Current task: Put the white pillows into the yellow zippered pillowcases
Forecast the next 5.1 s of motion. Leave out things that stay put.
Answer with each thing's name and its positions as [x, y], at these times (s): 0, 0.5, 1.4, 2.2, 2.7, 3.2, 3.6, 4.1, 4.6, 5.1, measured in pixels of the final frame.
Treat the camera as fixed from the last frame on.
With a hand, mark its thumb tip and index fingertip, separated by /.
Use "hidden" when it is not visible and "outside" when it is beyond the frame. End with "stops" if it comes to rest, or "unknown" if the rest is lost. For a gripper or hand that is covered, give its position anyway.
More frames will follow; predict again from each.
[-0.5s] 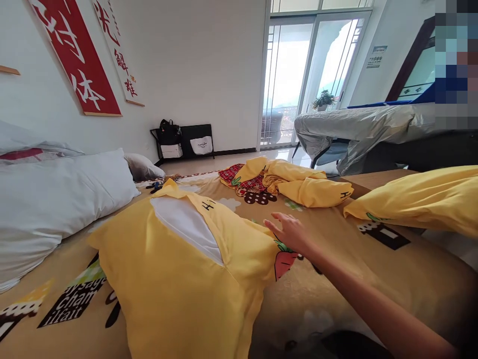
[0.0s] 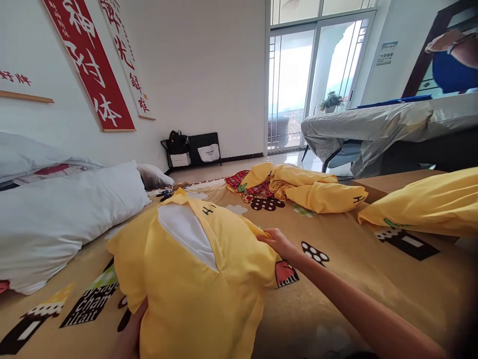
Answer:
yellow zippered pillowcase: [198, 279] [230, 287] [222, 288] [220, 283] [228, 275] [223, 276] [161, 241] [199, 251] [191, 247] [193, 252]
white pillow: [187, 232] [217, 238] [212, 232] [213, 247] [220, 264] [208, 250] [182, 194] [203, 229] [197, 265] [198, 250]
left hand: [188, 281]/[187, 269] [174, 253]/[173, 256] [198, 213]/[192, 225] [211, 278]/[206, 288] [215, 245]/[206, 255] [203, 212]/[198, 221] [198, 171]/[188, 177] [187, 228]/[177, 237] [177, 264]/[171, 276] [163, 243]/[163, 250]
right hand: [252, 234]/[256, 241] [312, 314]/[315, 323] [233, 223]/[239, 231] [220, 266]/[223, 276] [235, 222]/[232, 220] [254, 230]/[248, 235] [196, 273]/[211, 231] [221, 258]/[216, 244] [225, 251]/[235, 242] [261, 237]/[253, 236]

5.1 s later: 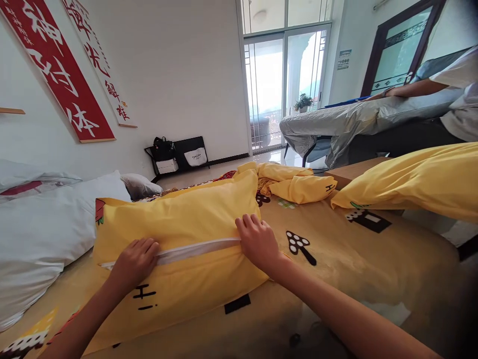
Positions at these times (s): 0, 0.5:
white pillow: [190, 251] [165, 232]
left hand: [155, 250]/[155, 257] [127, 225]/[120, 233]
right hand: [247, 232]/[241, 231] [229, 201]/[222, 200]

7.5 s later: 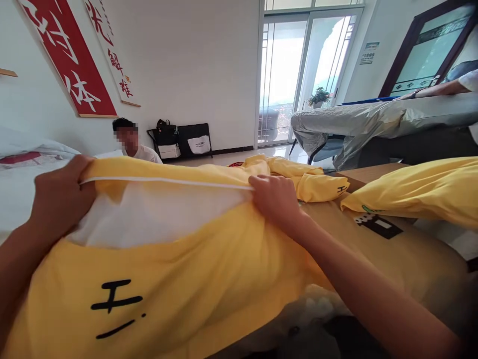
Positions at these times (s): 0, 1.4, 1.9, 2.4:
yellow zippered pillowcase: [172, 249] [212, 273] [198, 250] [196, 263]
white pillow: [164, 212] [206, 246] [193, 207] [192, 231]
left hand: [100, 183]/[106, 171] [149, 258]/[151, 254] [113, 208]/[119, 209] [130, 231]/[135, 234]
right hand: [257, 192]/[252, 195] [266, 250]/[268, 246] [272, 202]/[269, 201] [264, 216]/[260, 215]

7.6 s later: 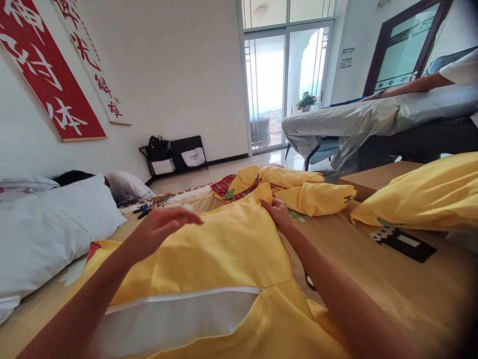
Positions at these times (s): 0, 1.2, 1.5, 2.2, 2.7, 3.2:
yellow zippered pillowcase: [194, 279] [205, 281] [207, 282] [208, 285] [198, 286] [174, 282]
white pillow: [176, 319] [191, 341] [194, 342] [203, 352] [183, 341] [160, 276]
left hand: [183, 215]/[190, 214] [183, 222]/[181, 229] [185, 224]/[181, 231] [180, 225]/[175, 234] [167, 220]/[161, 233] [163, 226]/[163, 227]
right hand: [258, 202]/[259, 202] [270, 198]/[270, 198] [265, 207]/[268, 204] [274, 190]/[273, 192] [281, 188]/[274, 188] [265, 267]/[268, 266]

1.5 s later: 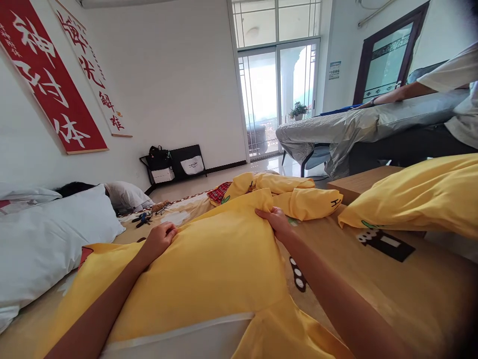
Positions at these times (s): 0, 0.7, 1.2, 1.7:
yellow zippered pillowcase: [198, 284] [198, 286] [188, 287] [168, 286]
white pillow: [183, 340] [190, 347] [172, 338] [154, 281]
left hand: [179, 230]/[175, 236] [173, 231]/[169, 239] [162, 226]/[156, 239] [158, 232]/[159, 233]
right hand: [252, 212]/[256, 210] [257, 197]/[259, 198] [264, 194]/[260, 195] [256, 271]/[259, 270]

